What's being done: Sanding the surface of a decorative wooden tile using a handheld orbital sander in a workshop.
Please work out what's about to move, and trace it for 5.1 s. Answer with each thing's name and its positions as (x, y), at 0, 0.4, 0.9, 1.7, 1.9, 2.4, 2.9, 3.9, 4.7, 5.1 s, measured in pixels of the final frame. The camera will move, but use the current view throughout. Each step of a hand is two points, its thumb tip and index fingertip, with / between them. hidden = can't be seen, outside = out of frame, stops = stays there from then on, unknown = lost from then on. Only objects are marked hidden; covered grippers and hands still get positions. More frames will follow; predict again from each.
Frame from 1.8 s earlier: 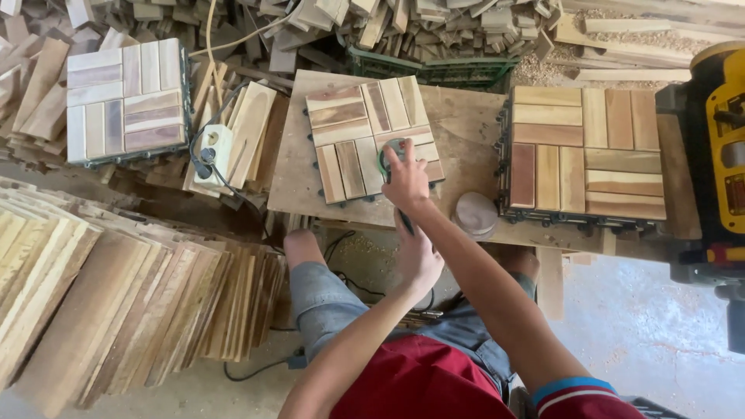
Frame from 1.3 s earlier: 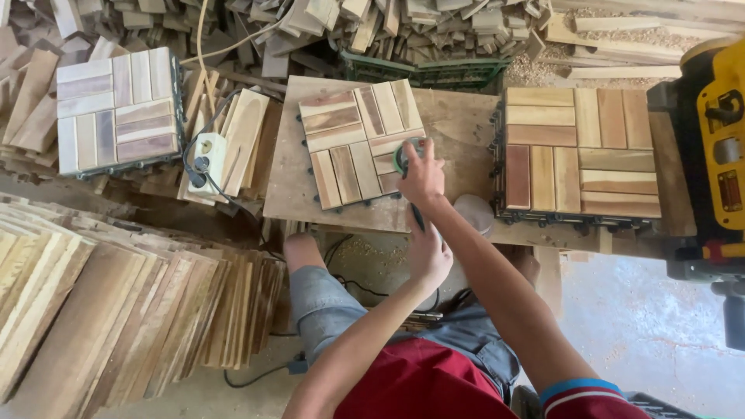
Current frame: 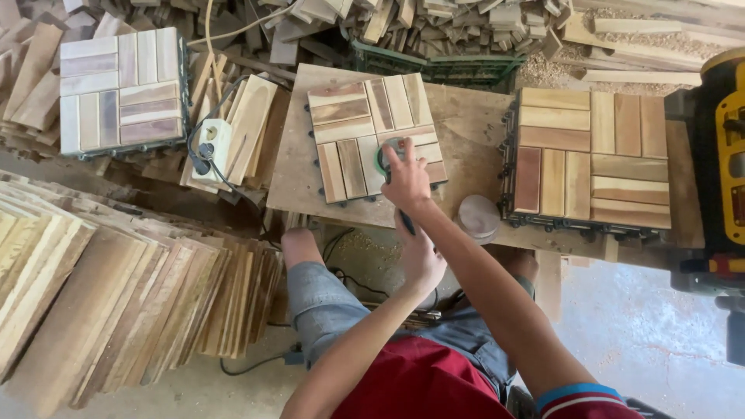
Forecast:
handheld sander with green pad: (398, 186) (446, 188) (394, 191) (391, 190) (412, 189) (399, 189) (439, 187) (435, 183) (435, 181) (444, 179)
left hand: (441, 248)/(414, 203) (464, 253)/(454, 205) (441, 251)/(412, 209) (440, 254)/(405, 209) (450, 253)/(423, 208) (438, 255)/(408, 207) (460, 251)/(445, 201) (465, 247)/(444, 200) (464, 242)/(443, 196) (468, 242)/(450, 194)
right hand: (391, 186)/(386, 148) (438, 181)/(447, 144) (387, 192)/(381, 153) (385, 192)/(378, 154) (405, 184)/(404, 147) (388, 188)/(386, 150) (430, 176)/(435, 141) (425, 177)/(427, 139) (424, 174)/(426, 137) (434, 170)/(440, 134)

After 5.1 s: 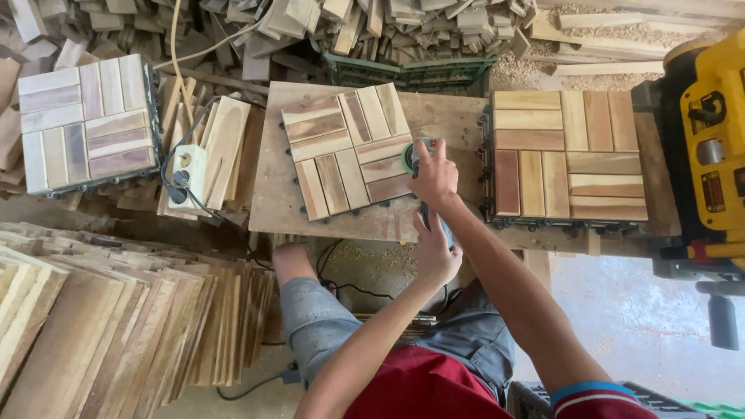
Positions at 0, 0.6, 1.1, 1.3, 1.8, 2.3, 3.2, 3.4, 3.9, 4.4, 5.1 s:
handheld sander with green pad: (425, 189) (377, 196) (425, 191) (399, 193) (398, 195) (408, 193) (427, 197) (401, 203) (421, 202) (408, 209) (430, 206)
left hand: (454, 251)/(432, 204) (428, 255)/(390, 215) (448, 255)/(427, 206) (435, 256)/(406, 211) (437, 255)/(407, 213) (438, 257)/(412, 211) (453, 265)/(430, 218) (440, 263)/(408, 224) (452, 269)/(425, 222) (447, 267)/(415, 230) (453, 274)/(430, 222)
right hand: (415, 180)/(417, 144) (371, 196)/(360, 158) (413, 181)/(417, 146) (391, 188)/(387, 151) (389, 189)/(385, 153) (395, 188)/(396, 149) (417, 191)/(418, 153) (391, 196)/(384, 161) (415, 194)/(412, 160) (398, 204)/(392, 168) (424, 197)/(422, 160)

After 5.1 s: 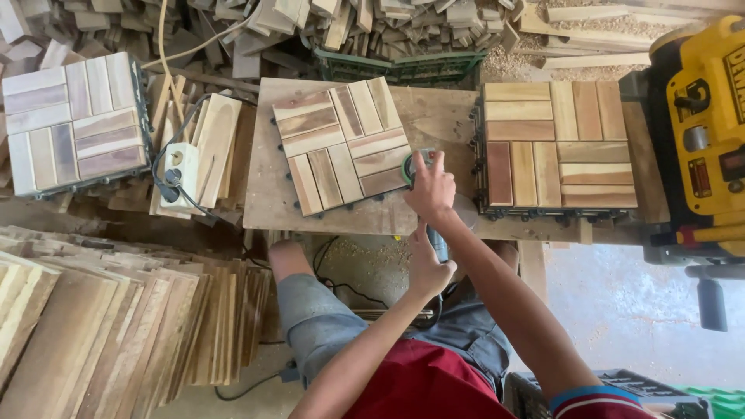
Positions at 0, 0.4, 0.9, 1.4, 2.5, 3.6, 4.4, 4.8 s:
handheld sander with green pad: (425, 200) (389, 210) (415, 204) (398, 212) (411, 203) (427, 204) (396, 211) (414, 202)
left hand: (448, 267)/(425, 216) (437, 262)/(398, 229) (447, 272)/(418, 223) (444, 267)/(405, 229) (449, 264)/(412, 218) (457, 273)/(426, 224) (438, 266)/(399, 228) (446, 268)/(414, 221)
right hand: (418, 193)/(416, 155) (382, 207)/(369, 171) (407, 198)/(404, 160) (391, 209)/(381, 172) (404, 198)/(399, 160) (417, 200)/(416, 162) (389, 207)/(380, 171) (405, 195)/(403, 157)

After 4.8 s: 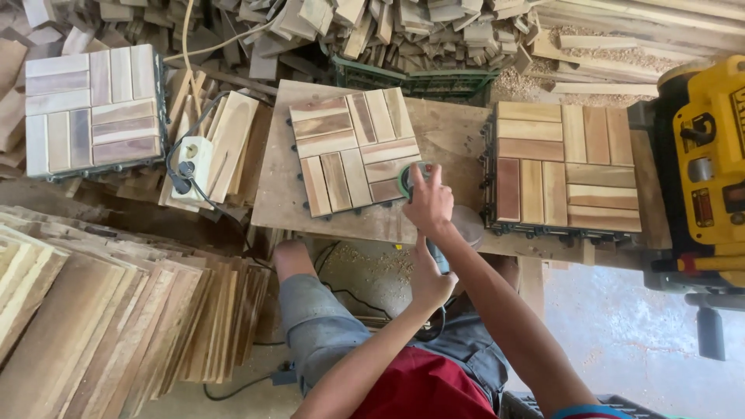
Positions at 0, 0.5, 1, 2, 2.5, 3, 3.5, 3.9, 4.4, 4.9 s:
handheld sander with green pad: (423, 211) (398, 211) (416, 207) (413, 204) (397, 204) (411, 202) (401, 198) (408, 197) (393, 196) (396, 193)
left hand: (451, 277)/(423, 229) (438, 264)/(400, 229) (447, 274)/(415, 224) (445, 268)/(414, 220) (436, 257)/(396, 219) (444, 266)/(410, 218) (435, 257)/(401, 214) (439, 263)/(406, 214) (431, 246)/(391, 207) (434, 247)/(398, 207)
right hand: (413, 204)/(414, 166) (388, 207)/(384, 169) (409, 200)/(407, 164) (405, 195)/(402, 160) (386, 200)/(381, 162) (398, 195)/(399, 160) (389, 195)/(388, 157) (394, 193)/(395, 155) (381, 191)/(378, 156) (384, 191)/(381, 151)

